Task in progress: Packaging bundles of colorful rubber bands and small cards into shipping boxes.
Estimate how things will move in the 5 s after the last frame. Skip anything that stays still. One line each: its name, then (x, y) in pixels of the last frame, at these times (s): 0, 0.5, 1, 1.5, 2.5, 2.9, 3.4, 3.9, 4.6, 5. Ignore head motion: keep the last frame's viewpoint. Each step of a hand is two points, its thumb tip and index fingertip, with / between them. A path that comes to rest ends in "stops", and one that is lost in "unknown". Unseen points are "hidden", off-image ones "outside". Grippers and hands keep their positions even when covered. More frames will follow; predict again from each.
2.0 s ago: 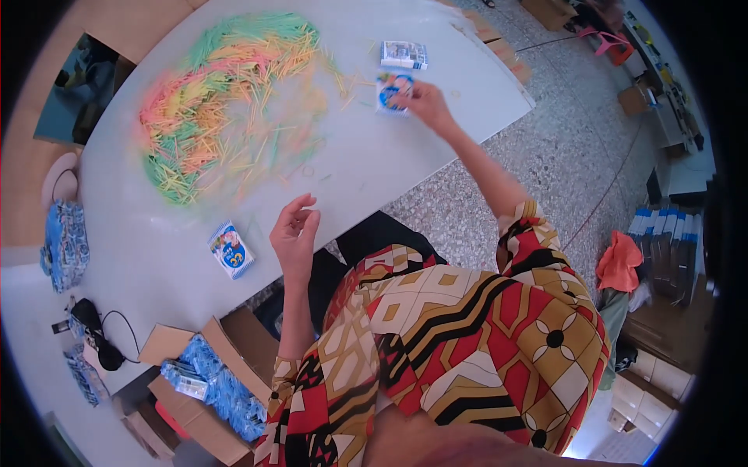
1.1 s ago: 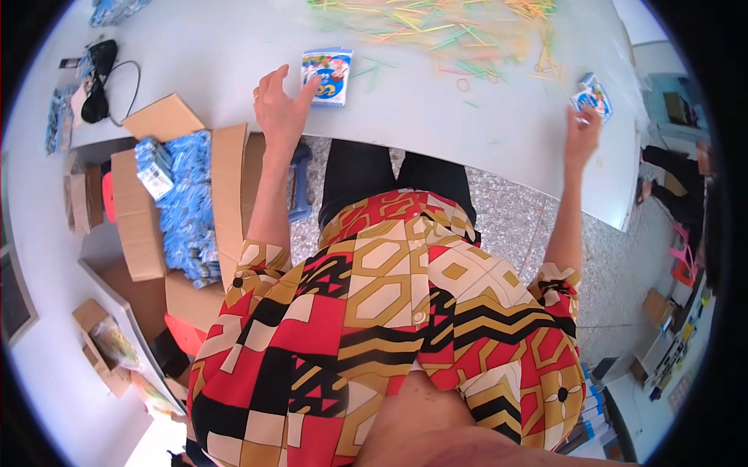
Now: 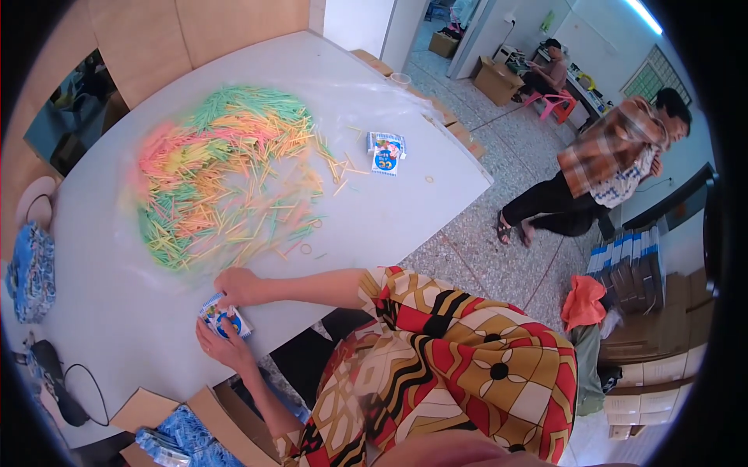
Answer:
blue and white CC packet: (223, 318) (223, 318) (223, 318) (223, 318) (262, 313) (297, 304) (292, 297) (293, 306) (271, 300) (270, 294)
left hand: (220, 320)/(197, 319) (222, 318)/(196, 319) (225, 316)/(197, 316) (225, 318)/(195, 321) (263, 318)/(263, 307) (293, 306)/(300, 298) (293, 298)/(295, 296) (291, 309)/(288, 313) (278, 302)/(271, 291) (272, 295)/(263, 283)
right hand: (220, 309)/(225, 294) (218, 308)/(218, 301) (216, 312)/(218, 301) (216, 313)/(209, 312) (261, 309)/(256, 293) (290, 293)/(290, 284) (305, 289)/(287, 276) (304, 307)/(297, 302) (277, 239)/(269, 233) (296, 138)/(288, 133)

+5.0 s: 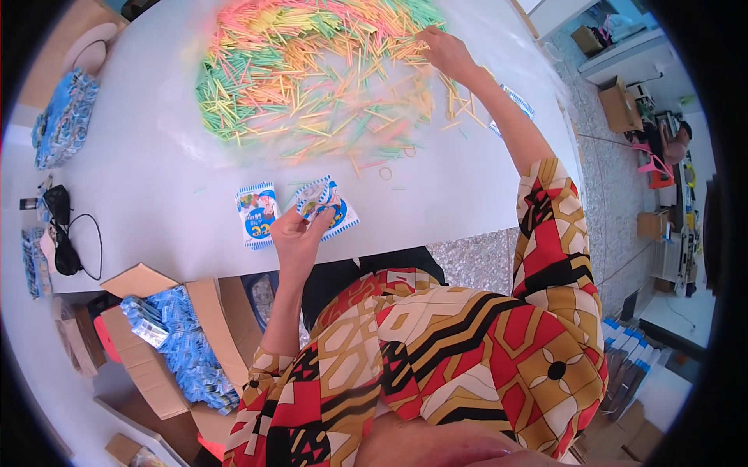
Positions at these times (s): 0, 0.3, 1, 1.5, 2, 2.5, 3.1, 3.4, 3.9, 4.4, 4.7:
blue and white CC packet: (326, 209) (322, 203) (326, 204) (328, 205) (332, 210) (331, 210) (335, 197) (337, 202) (344, 201) (345, 197) (345, 190)
bunch of colorful candy sticks: hidden hidden hidden hidden (393, 41) (377, 80) (350, 135) (350, 158) (355, 171) (344, 183) (351, 168)
left hand: (328, 213)/(324, 196) (323, 208)/(320, 193) (328, 210)/(327, 195) (330, 212)/(329, 194) (332, 217)/(332, 200) (332, 216)/(331, 198) (337, 203)/(331, 204) (337, 207)/(330, 209) (345, 206)/(339, 209) (346, 203)/(337, 208) (345, 200)/(335, 204)
right hand: (423, 49)/(416, 39) (417, 41)/(409, 33) (414, 49)/(410, 43) (411, 42)/(410, 38) (389, 37)/(400, 46) (366, 83)/(376, 83) (358, 143)/(363, 132) (332, 167)/(340, 160) (335, 190)/(340, 181) (334, 179)/(341, 180) (335, 146)/(322, 163)

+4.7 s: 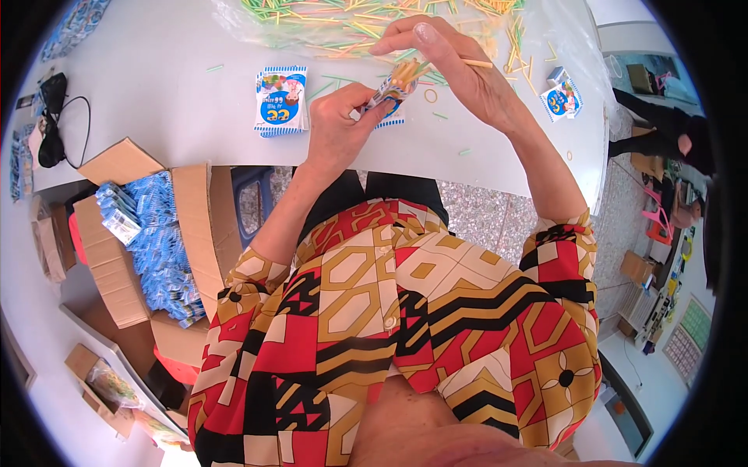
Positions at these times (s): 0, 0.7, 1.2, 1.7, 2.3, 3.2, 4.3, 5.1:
blue and white CC packet: (392, 96) (395, 99) (388, 86) (400, 115) (468, 100) (553, 98) (565, 108) (565, 108)
blue and white CC packet: (280, 100) (280, 100) (280, 100) (280, 100) (280, 100) (280, 100) (285, 98) (291, 116)
left hand: (387, 107)/(374, 108) (391, 110)/(385, 105) (370, 93)/(377, 88) (373, 118)/(371, 90) (406, 121)/(407, 102) (275, 98)/(245, 91) (299, 100)/(262, 83) (294, 105)/(300, 101)
right hand: (420, 32)/(384, 53) (394, 60)/(369, 30) (410, 84)/(404, 76) (410, 111)/(405, 100) (438, 126)/(437, 107) (540, 99)/(561, 99) (298, 82)/(294, 68) (304, 87)/(306, 83)

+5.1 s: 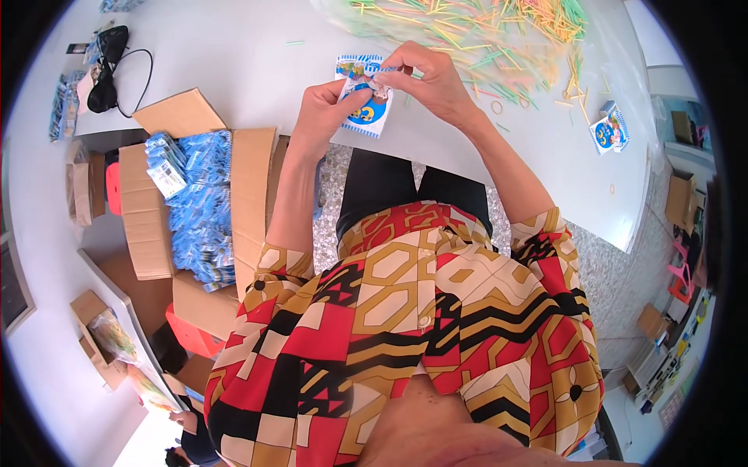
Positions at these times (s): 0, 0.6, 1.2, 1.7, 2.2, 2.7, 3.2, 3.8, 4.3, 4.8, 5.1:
blue and white CC packet: (367, 103) (406, 95) (435, 120) (436, 114) (442, 114) (440, 116) (442, 118) (446, 111) (450, 105) (459, 114) (459, 120)
bunch of yellow-orange candy sticks: hidden hidden hidden hidden hidden hidden (576, 23) (558, 61) (549, 68) (521, 87) (499, 90)
left hand: (368, 94)/(374, 91) (404, 100)/(390, 108) (421, 118)/(410, 120) (431, 116)/(421, 120) (438, 119)/(438, 112) (434, 121)/(436, 109) (437, 122)/(439, 110) (441, 116)/(443, 105) (445, 111)/(440, 111) (454, 120)/(443, 120) (455, 126)/(446, 123)
right hand: (381, 79)/(383, 75) (435, 96)/(436, 73) (445, 118)/(444, 113) (578, 46)/(570, 35) (576, 45)/(566, 35) (571, 38)/(562, 21) (579, 22)/(577, 26) (546, 52)/(548, 47) (541, 63)/(542, 55) (542, 75)/(535, 70) (516, 77)/(502, 74)

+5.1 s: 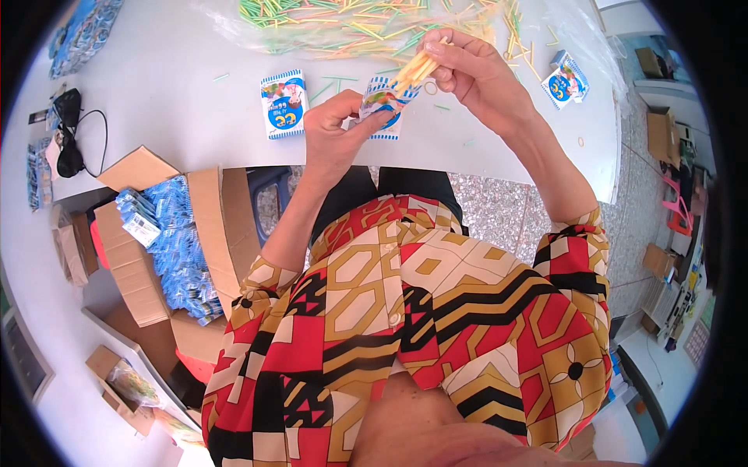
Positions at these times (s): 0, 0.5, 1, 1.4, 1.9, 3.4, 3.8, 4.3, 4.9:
blue and white CC packet: (385, 109) (390, 112) (394, 113) (393, 118) (401, 119) (408, 115) (422, 114) (409, 83) (457, 82)
bunch of yellow-orange candy sticks: (418, 67) (427, 64) (426, 74) (414, 94) (420, 99) (418, 69) hidden hidden hidden
left hand: (386, 116)/(377, 115) (387, 118)/(382, 111) (392, 121)/(387, 114) (395, 121)/(395, 105) (396, 124)/(392, 119) (402, 123)/(403, 106) (381, 107)/(383, 106) (340, 76)/(358, 84) (373, 98)/(378, 81)
right hand: (433, 48)/(418, 49) (445, 46)/(432, 47) (442, 74)/(440, 62) (441, 100)/(441, 94) (423, 106)/(418, 96) (411, 62)/(403, 55) (387, 91)/(381, 68) (387, 112)/(379, 50) (408, 104)/(410, 98)

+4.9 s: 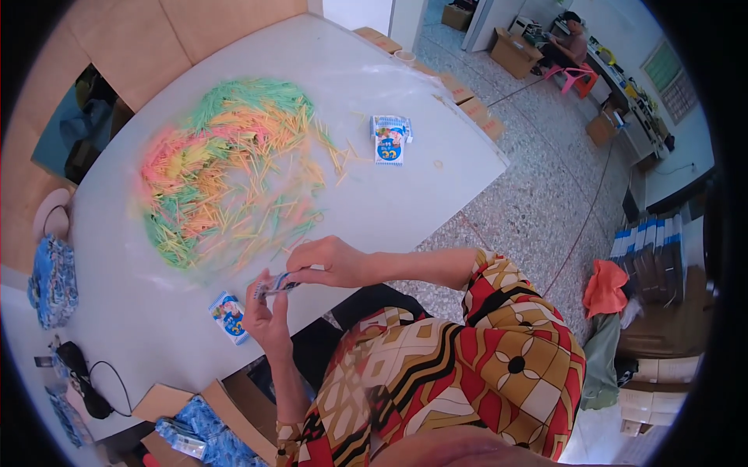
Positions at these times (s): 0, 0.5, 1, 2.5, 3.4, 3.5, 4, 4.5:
blue and white CC packet: (278, 285) (318, 238) (393, 139) stops
blue and white CC packet: (230, 318) (230, 318) (230, 318) (230, 318) (230, 318) (230, 318) (242, 311) (243, 307)
left hand: (275, 292)/(270, 279) (294, 286)/(280, 269) (243, 309)/(232, 300) (242, 308)/(224, 315) (240, 309)/(222, 316) (234, 308)/(217, 313) (232, 312)/(238, 307) (247, 307)/(246, 301)
right hand: (294, 283)/(294, 277) (325, 242)/(321, 233) (393, 140)/(405, 137) (230, 293)/(218, 287) (226, 288)/(223, 283) (225, 288)/(222, 282) (238, 306)/(246, 294) (245, 302)/(239, 292)

